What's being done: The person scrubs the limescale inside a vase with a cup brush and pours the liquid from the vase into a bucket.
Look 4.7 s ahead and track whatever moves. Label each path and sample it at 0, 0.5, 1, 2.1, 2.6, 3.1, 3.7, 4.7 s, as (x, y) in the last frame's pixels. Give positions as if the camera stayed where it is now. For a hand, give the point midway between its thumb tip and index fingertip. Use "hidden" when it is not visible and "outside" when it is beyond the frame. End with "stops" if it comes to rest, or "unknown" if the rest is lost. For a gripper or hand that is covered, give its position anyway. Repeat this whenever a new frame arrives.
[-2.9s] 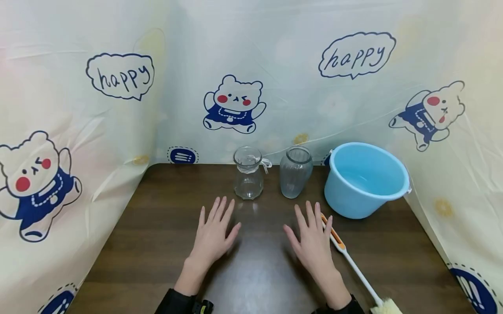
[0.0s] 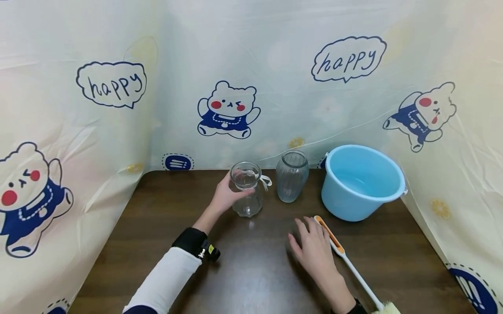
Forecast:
clear glass vase with white ribbon: (247, 189) (255, 217) (261, 233) stops
white and orange cup brush: (357, 274) (357, 274) (357, 274) (357, 274) (357, 274) (348, 265) (347, 263) (338, 196)
left hand: (241, 180) (250, 209) (257, 226) (257, 227) (242, 225) (223, 218) (220, 220) (217, 226)
right hand: (286, 229) (286, 229) (286, 230) (287, 230) (309, 225) (322, 239) (325, 244) (328, 183)

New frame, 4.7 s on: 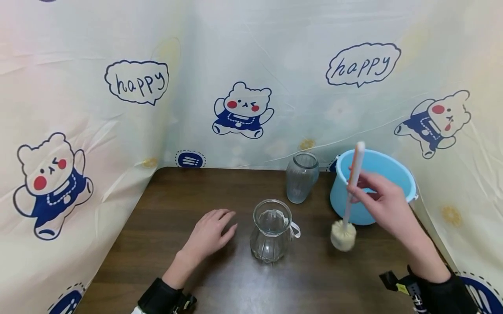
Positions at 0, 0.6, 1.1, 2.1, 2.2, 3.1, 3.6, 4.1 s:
white and orange cup brush: (351, 194) (342, 154) (294, 179) (283, 210) (284, 209) stops
left hand: (228, 221) (229, 221) (227, 223) (227, 225) (227, 225) (228, 226) (230, 225) (248, 223)
right hand: (340, 183) (339, 137) (286, 167) (273, 199) (274, 198) (286, 190) (297, 188) (296, 170)

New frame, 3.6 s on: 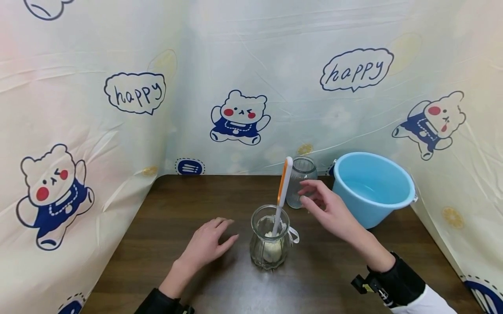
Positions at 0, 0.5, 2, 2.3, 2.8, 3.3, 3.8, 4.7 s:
white and orange cup brush: (279, 210) (279, 210) (265, 209) (269, 210) (273, 214) (273, 203) (266, 215) (270, 216)
left hand: (228, 231) (246, 229) (265, 233) (265, 231) (265, 226) stops
right hand: (293, 193) (290, 175) (250, 176) (256, 181) (257, 193) (256, 187) (251, 198) (255, 197)

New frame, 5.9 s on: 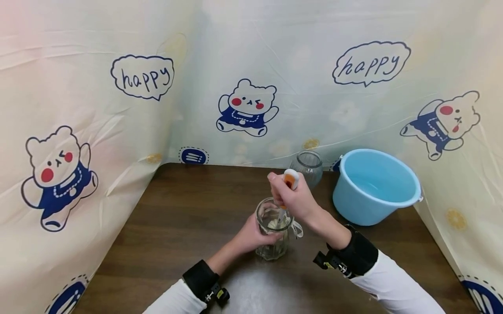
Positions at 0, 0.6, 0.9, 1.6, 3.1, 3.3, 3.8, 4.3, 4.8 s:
white and orange cup brush: (282, 209) (284, 205) (286, 202) (283, 195) (285, 197) (280, 206) (285, 201) (294, 188) (291, 199)
right hand: (268, 186) (272, 183) (273, 179) (274, 173) (277, 174) (271, 179) (275, 177) (283, 165) (280, 178)

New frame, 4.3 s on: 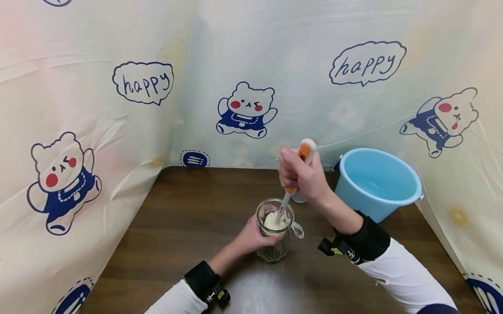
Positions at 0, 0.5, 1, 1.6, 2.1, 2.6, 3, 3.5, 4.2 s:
white and orange cup brush: (291, 188) (289, 198) (283, 210) (283, 212) (284, 208) (286, 199) (278, 212) (280, 204) (286, 206)
right hand: (279, 165) (278, 178) (271, 189) (270, 192) (273, 188) (276, 182) (265, 193) (272, 188) (283, 185)

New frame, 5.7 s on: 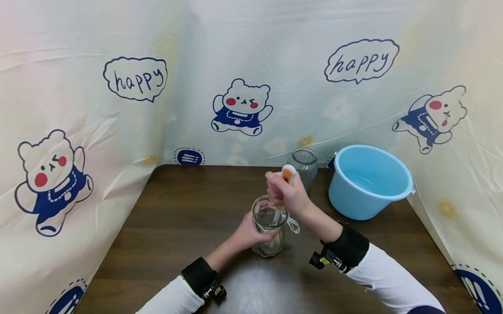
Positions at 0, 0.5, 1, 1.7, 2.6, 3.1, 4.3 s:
white and orange cup brush: (279, 207) (279, 201) (281, 195) (279, 199) (271, 209) (276, 203) (282, 194)
right hand: (267, 184) (265, 181) (267, 177) (261, 183) (255, 196) (263, 196) (279, 176)

